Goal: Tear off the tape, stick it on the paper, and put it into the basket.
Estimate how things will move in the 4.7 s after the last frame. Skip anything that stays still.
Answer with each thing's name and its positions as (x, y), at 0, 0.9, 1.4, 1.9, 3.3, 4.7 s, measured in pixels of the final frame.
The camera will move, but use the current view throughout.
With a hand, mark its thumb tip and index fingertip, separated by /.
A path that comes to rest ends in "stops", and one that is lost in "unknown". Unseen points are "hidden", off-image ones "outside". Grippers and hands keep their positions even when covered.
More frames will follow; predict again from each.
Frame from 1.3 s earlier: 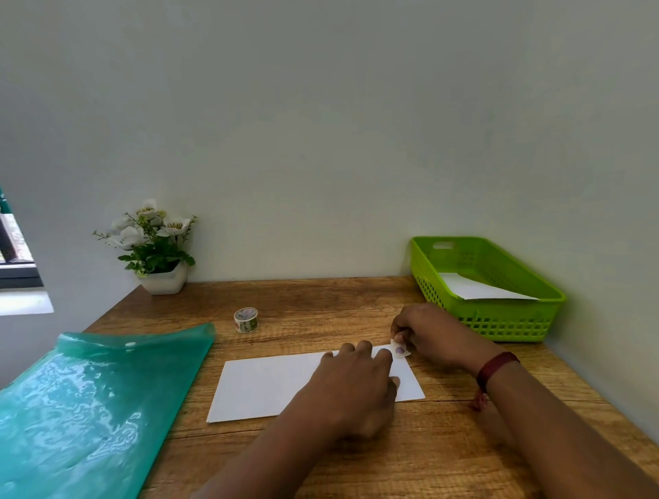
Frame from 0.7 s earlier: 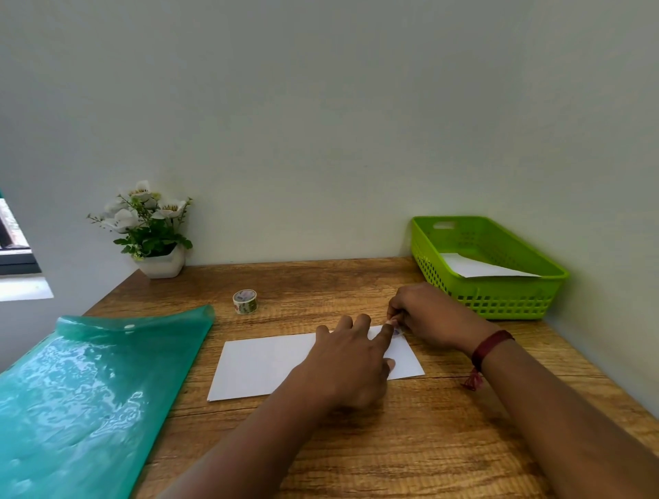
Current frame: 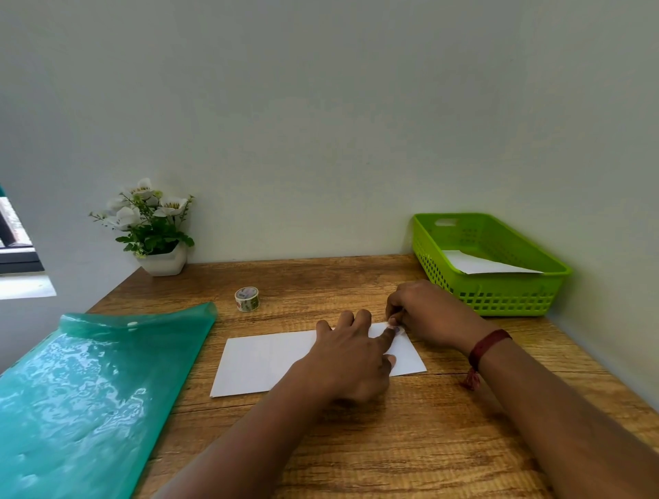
white folded paper: (311, 357) (311, 357) (311, 357) (311, 357) (340, 331) (360, 258)
small piece of patterned tape: (398, 330) (396, 327) (395, 327) hidden (396, 291) (332, 196)
left hand: (394, 356)/(394, 320) (394, 355)/(396, 329) (392, 356)/(392, 327) (286, 305)/(273, 315) (317, 305)/(307, 322) (340, 277)/(342, 289)
right hand: (390, 317)/(386, 317) (414, 324)/(397, 329) (408, 322)/(399, 333) (328, 348)/(319, 328) (334, 337)/(327, 318) (387, 269)/(380, 280)

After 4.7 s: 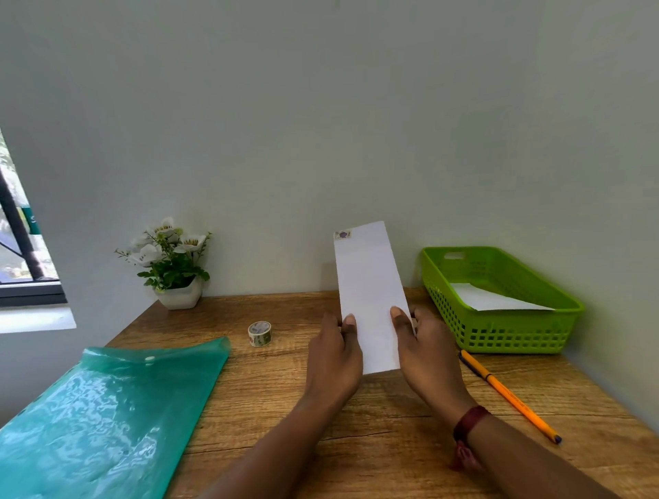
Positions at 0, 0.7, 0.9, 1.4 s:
white folded paper: (371, 295) (380, 273) (399, 260) (475, 247)
small piece of patterned tape: (343, 235) (357, 204) (367, 199) (433, 201)
left hand: (351, 314)/(354, 325) (356, 294)/(358, 297) (375, 281)/(382, 285) (449, 258)/(463, 272)
right hand: (398, 305)/(391, 316) (404, 300)/(396, 305) (424, 278)/(421, 279) (506, 254)/(508, 261)

